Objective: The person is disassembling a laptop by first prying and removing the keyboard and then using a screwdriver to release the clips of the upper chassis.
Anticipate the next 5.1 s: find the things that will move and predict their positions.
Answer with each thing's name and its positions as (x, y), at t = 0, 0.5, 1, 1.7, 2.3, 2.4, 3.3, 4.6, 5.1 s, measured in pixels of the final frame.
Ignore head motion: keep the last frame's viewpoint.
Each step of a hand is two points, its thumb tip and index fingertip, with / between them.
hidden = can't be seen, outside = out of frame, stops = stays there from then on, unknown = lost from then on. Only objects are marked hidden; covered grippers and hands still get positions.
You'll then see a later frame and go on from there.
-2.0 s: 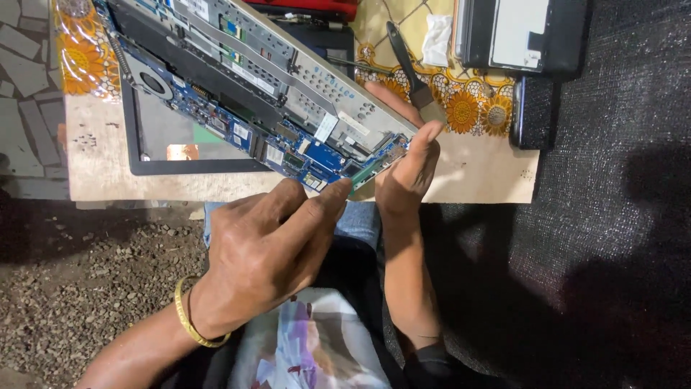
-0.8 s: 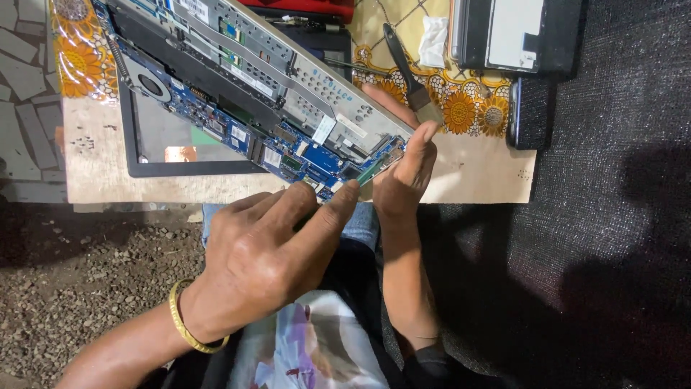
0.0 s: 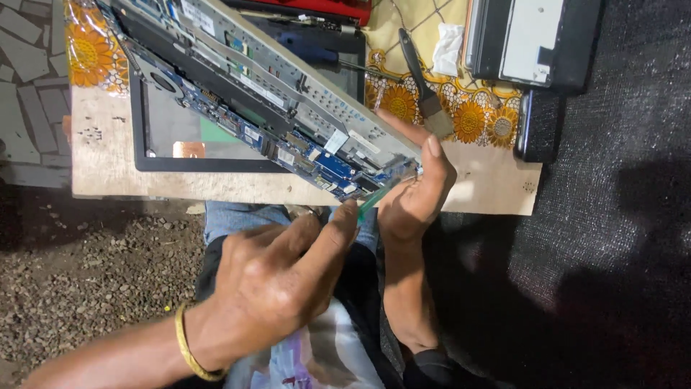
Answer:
small green screwdriver: (367, 205) (365, 228) (358, 224) (361, 214) (368, 202) (371, 205) (375, 215) (360, 194) (359, 194)
left hand: (335, 235)/(352, 208) (340, 250)/(359, 233) (348, 248)/(339, 237) (333, 229)/(340, 222) (340, 227)/(355, 207) (335, 226)/(355, 208) (372, 245)/(354, 246) (350, 216)/(339, 218) (351, 216)/(340, 214)
right hand: (434, 144)/(382, 119) (443, 156)/(390, 125) (443, 142)/(388, 117) (464, 142)/(389, 117) (450, 132)/(393, 114) (448, 133)/(395, 114) (447, 133)/(390, 112) (454, 117)/(386, 96) (455, 116)/(386, 96)

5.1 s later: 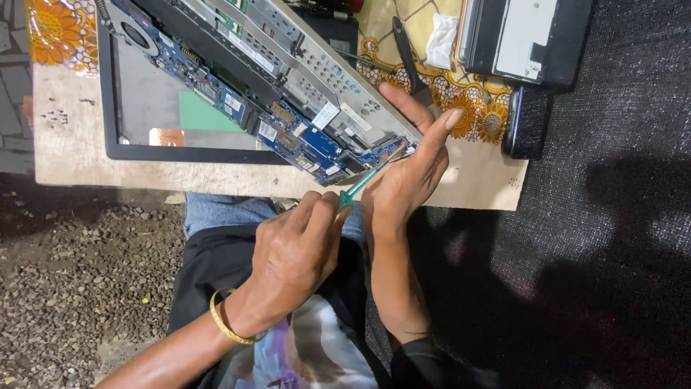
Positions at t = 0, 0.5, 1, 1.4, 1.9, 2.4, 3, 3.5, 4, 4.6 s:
small green screwdriver: (353, 191) (357, 190) (362, 205) (364, 215) (356, 207) (345, 183) (347, 179) (352, 174) (352, 177) (351, 185)
left hand: (344, 213)/(333, 211) (334, 217)/(335, 219) (362, 231)/(339, 242) (368, 232)/(345, 242) (355, 225)/(338, 237) (337, 199)/(321, 188) (339, 193)/(313, 201) (329, 187)/(313, 204) (328, 201)/(315, 202) (349, 209)/(321, 209)
right hand: (457, 114)/(385, 90) (454, 114)/(383, 90) (454, 130)/(380, 100) (450, 132)/(380, 105) (452, 122)/(385, 96) (458, 121)/(388, 90) (460, 120)/(389, 89) (425, 134)/(428, 103) (449, 138)/(391, 100) (453, 130)/(381, 102)

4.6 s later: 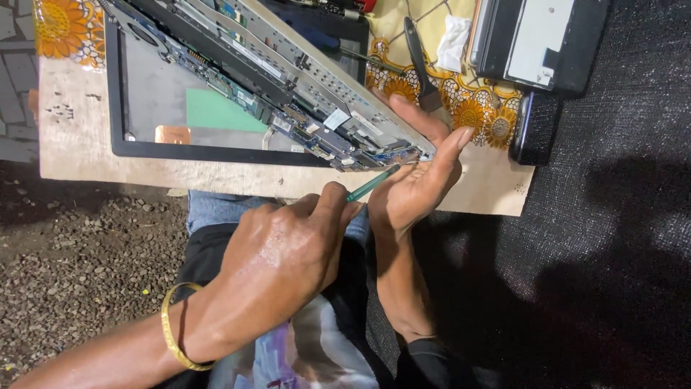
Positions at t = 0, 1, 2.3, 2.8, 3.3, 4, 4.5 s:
silver laptop chassis with blue motherboard: (262, 72) (278, 67) (286, 62) (282, 66) (289, 64) (294, 58) (293, 57)
small green screwdriver: (361, 191) (373, 185) (388, 180) (391, 189) (376, 183) (380, 173) (381, 168)
left hand: (358, 215)/(329, 215) (329, 202)/(352, 197) (367, 199)/(376, 202) (384, 203)/(369, 223) (374, 196)/(356, 186) (372, 197)/(361, 187) (360, 194)/(365, 181)
right hand: (469, 141)/(395, 109) (495, 117)/(413, 83) (457, 136)/(459, 107) (490, 120)/(415, 92) (494, 109)/(418, 79) (497, 104)/(422, 78) (498, 100)/(423, 77)

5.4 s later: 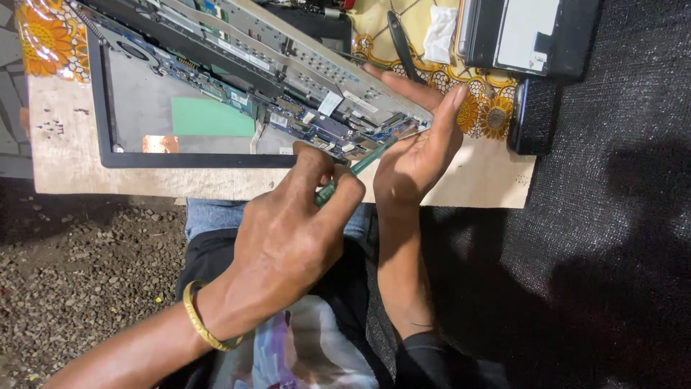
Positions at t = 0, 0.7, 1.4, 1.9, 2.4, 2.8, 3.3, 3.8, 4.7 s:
silver laptop chassis with blue motherboard: (253, 64) (236, 75) (240, 66) (251, 70) (248, 71) (245, 72) (239, 78) (229, 103) (239, 90)
small green screwdriver: (357, 169) (372, 194) (350, 180) (355, 176) (356, 177) (354, 177) (364, 197) (361, 243) (344, 222)
left hand: (309, 198)/(342, 183) (369, 209)/(348, 228) (351, 197)/(331, 194) (353, 196)/(339, 188) (353, 197)/(338, 188) (350, 198)/(336, 187) (339, 254)/(353, 201) (355, 266)/(366, 238) (313, 242)/(329, 225)
right hand: (454, 115)/(401, 72) (453, 123)/(379, 114) (456, 94)/(376, 80) (460, 96)/(383, 75) (455, 100)/(383, 82) (454, 101)/(382, 85) (437, 144)/(373, 125) (412, 194)/(378, 168) (428, 164)/(369, 142)

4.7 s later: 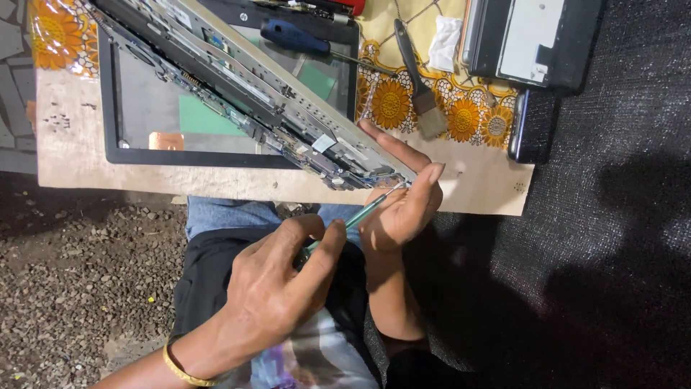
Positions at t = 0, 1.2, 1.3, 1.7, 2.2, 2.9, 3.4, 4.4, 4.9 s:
silver laptop chassis with blue motherboard: (253, 88) (239, 92) (243, 84) (252, 85) stops
small green screwdriver: (351, 221) (366, 235) (360, 234) (354, 218) (353, 215) (354, 230) (354, 231) (369, 234) (347, 210)
left hand: (320, 240)/(337, 223) (358, 255)/(360, 245) (349, 259)/(350, 236) (348, 241)/(345, 214) (347, 237)/(344, 208) (366, 249)/(350, 235) (363, 251)/(356, 237) (366, 242)/(361, 241) (343, 229)/(333, 208)

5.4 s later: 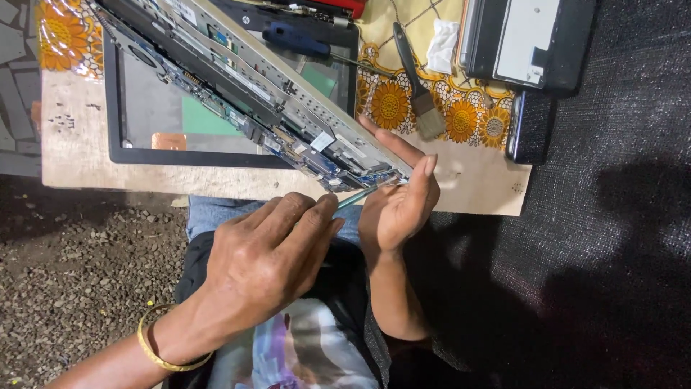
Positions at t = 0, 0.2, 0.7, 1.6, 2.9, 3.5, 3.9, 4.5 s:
silver laptop chassis with blue motherboard: (252, 86) (251, 87) (253, 86) (265, 85) (266, 84) (246, 81) stops
small green screwdriver: (347, 202) (346, 202) (346, 199) (358, 207) (360, 205) (345, 235) (343, 225) (350, 220)
left hand: (338, 219)/(333, 199) (338, 218)/(331, 199) (334, 213)/(333, 196) (353, 224)/(344, 212) (344, 226)/(349, 205) (348, 253)/(342, 237) (341, 243)/(340, 225) (346, 239)/(341, 225)

